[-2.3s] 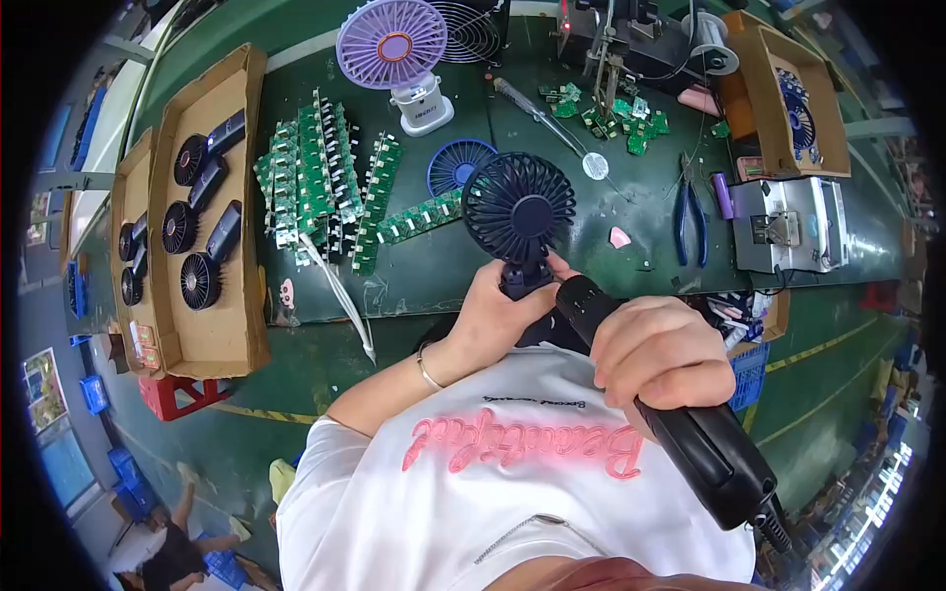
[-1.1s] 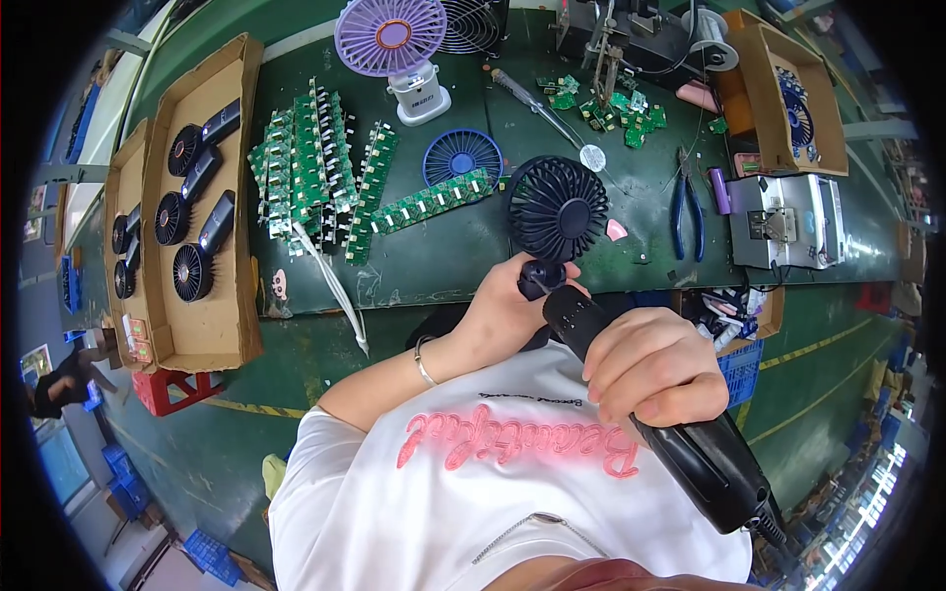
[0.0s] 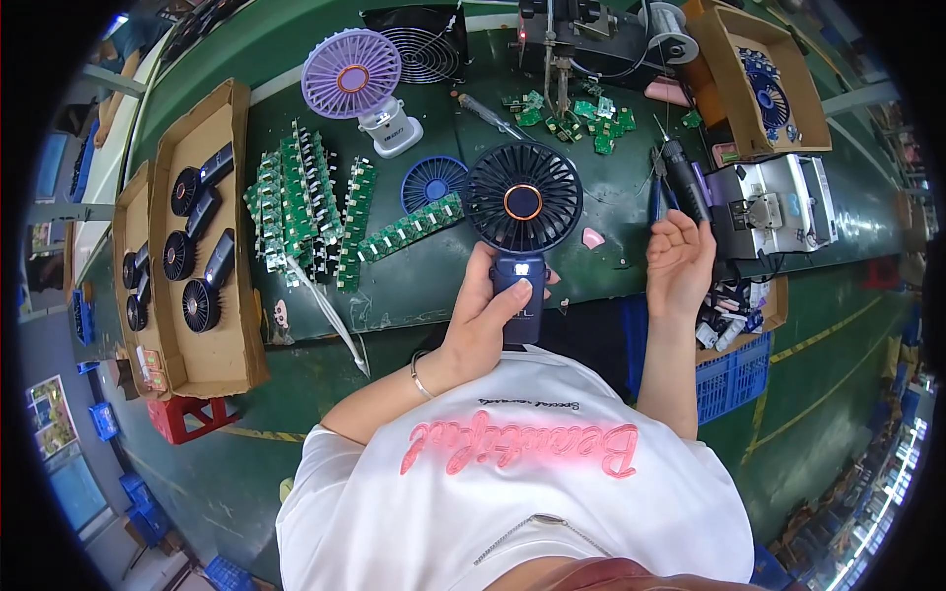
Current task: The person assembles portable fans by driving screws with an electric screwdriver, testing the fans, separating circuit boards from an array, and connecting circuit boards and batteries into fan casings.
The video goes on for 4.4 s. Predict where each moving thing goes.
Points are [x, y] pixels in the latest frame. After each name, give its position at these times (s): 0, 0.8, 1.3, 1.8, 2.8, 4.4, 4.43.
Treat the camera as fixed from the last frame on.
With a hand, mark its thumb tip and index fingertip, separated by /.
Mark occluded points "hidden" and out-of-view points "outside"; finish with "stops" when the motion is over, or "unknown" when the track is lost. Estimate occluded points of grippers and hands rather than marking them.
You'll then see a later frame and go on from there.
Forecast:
navy handheld fan: [522, 229] [591, 257] [575, 251] [551, 241] [226, 80] outside outside
cardboard box with blue fan parts: [766, 86] [766, 86] [766, 86] [766, 86] [766, 86] [798, 88] [803, 83]
small green circuit board: hidden hidden [482, 209] [482, 209] [482, 209] [527, 248] [526, 251]
left hand: [526, 282]/[523, 243] [545, 305]/[540, 259] [557, 298]/[545, 247] [558, 293]/[546, 249] [230, 76]/[244, 84] [514, 258]/[522, 230] [514, 259]/[522, 233]
right hand: [707, 225]/[672, 213] [609, 226]/[602, 228] [607, 224]/[601, 225] [614, 221]/[607, 225] [607, 230]/[603, 235] [764, 123]/[765, 119] [775, 120]/[774, 116]

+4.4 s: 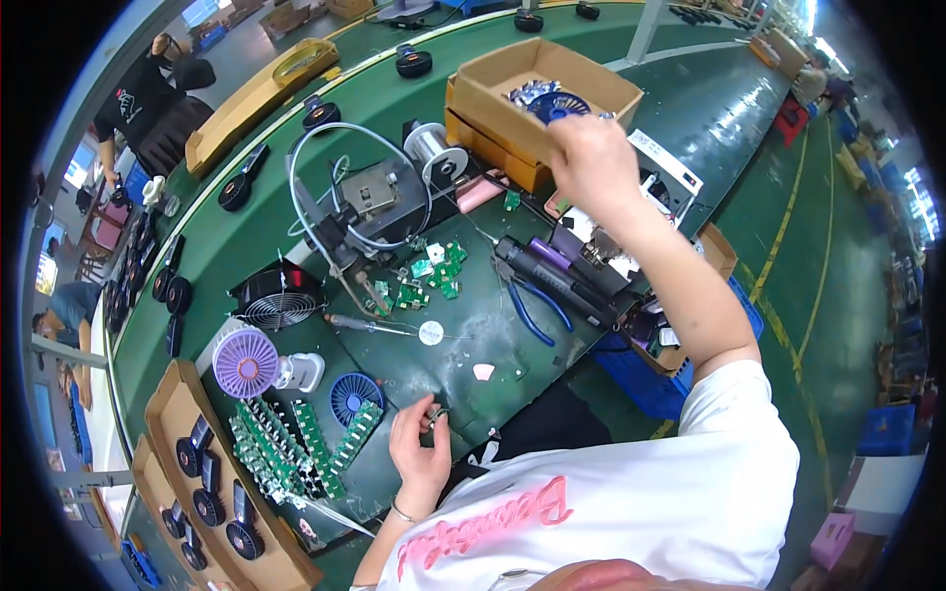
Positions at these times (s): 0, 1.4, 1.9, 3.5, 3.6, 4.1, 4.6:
cardboard box with blue fan parts: [550, 93] [683, 123] [638, 175] stops
small green circuit board: [435, 414] [439, 412] [429, 421] [402, 415] [407, 418] [410, 424] [406, 430]
pink casing with battery: hidden [570, 194] [570, 194] [488, 382] [488, 381] [471, 402] [450, 418]
left hand: [440, 416]/[431, 397] [445, 419]/[441, 410] [446, 415]/[437, 412] [420, 418]/[409, 392] [422, 422]/[410, 394] [426, 427]/[411, 404] [425, 436]/[398, 409]
right hand: [562, 145]/[559, 141] [689, 132]/[687, 128] [628, 90]/[626, 87] [494, 405]/[484, 388] [488, 401]/[477, 381] [456, 393]/[447, 384] [448, 413]/[447, 413]

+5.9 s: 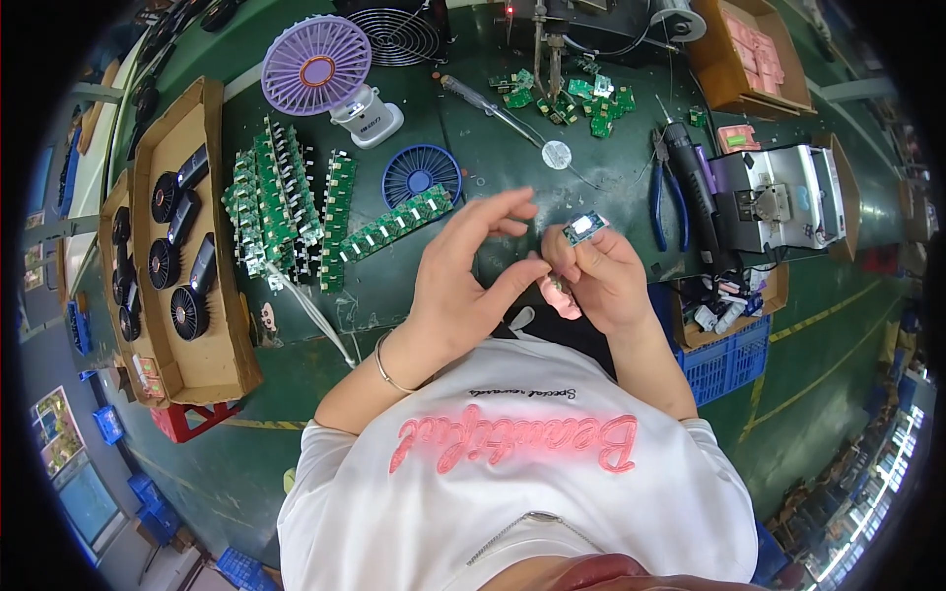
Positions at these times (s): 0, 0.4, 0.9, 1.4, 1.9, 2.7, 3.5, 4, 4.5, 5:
small green circuit board: [584, 228] [570, 230] [550, 240] [530, 215] [534, 207] [542, 212] [539, 210] stops
pink casing with battery: [559, 295] [545, 298] [529, 312] [514, 290] [525, 282] stops
left hand: [539, 271]/[534, 202] [530, 256]/[534, 221] [534, 254]/[540, 230] [510, 222]/[526, 214] [517, 212]/[524, 201] [536, 225]/[529, 200] [518, 207]/[529, 203] [508, 206]/[516, 182] stops
right hand: [581, 241]/[572, 270] [570, 238]/[558, 263] [545, 249]/[526, 263] [517, 264]/[516, 254] [522, 249]/[519, 242] stops

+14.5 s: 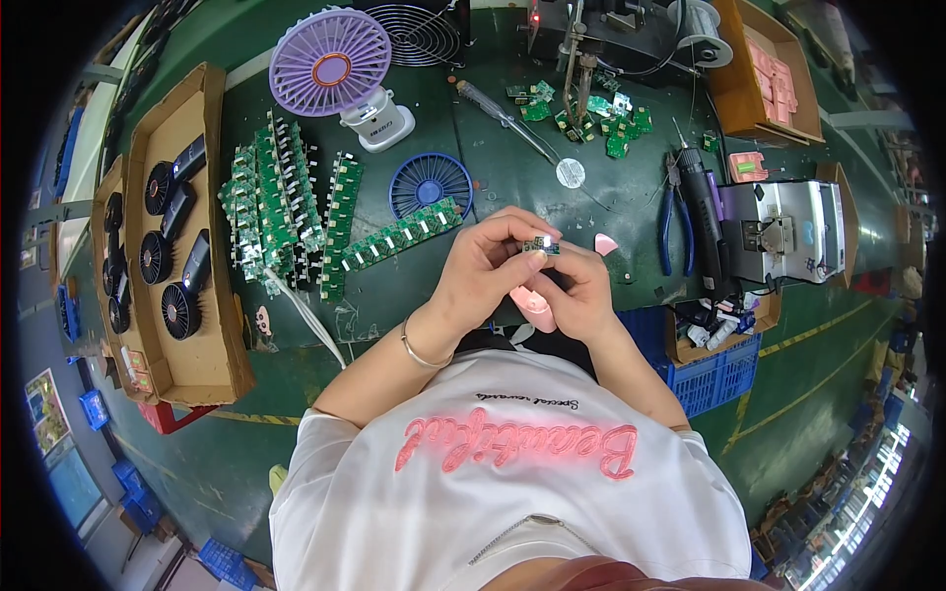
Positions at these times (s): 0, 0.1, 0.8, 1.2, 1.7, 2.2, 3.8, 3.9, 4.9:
small green circuit board: [541, 245] [541, 246] [539, 240] [510, 289] [509, 316] [516, 346] [470, 127] [473, 128] hidden
pink casing with battery: [532, 307] [532, 308] [530, 305] [546, 342] [544, 359] [552, 375] [770, 171] [768, 171] hidden
left hand: [540, 258]/[544, 247] [540, 259]/[544, 248] [539, 257]/[546, 240] [527, 311]/[523, 270] [522, 338]/[519, 303] [530, 360]/[525, 339] [457, 162]/[466, 139] [459, 164]/[468, 139] [380, 275]/[375, 241]
right hand: [521, 278]/[524, 264] [522, 277]/[525, 263] [521, 274]/[525, 261] [538, 309]/[535, 306] [536, 332]/[530, 329] [543, 349]/[542, 351] [796, 164]/[801, 151] [795, 165]/[800, 153] unknown

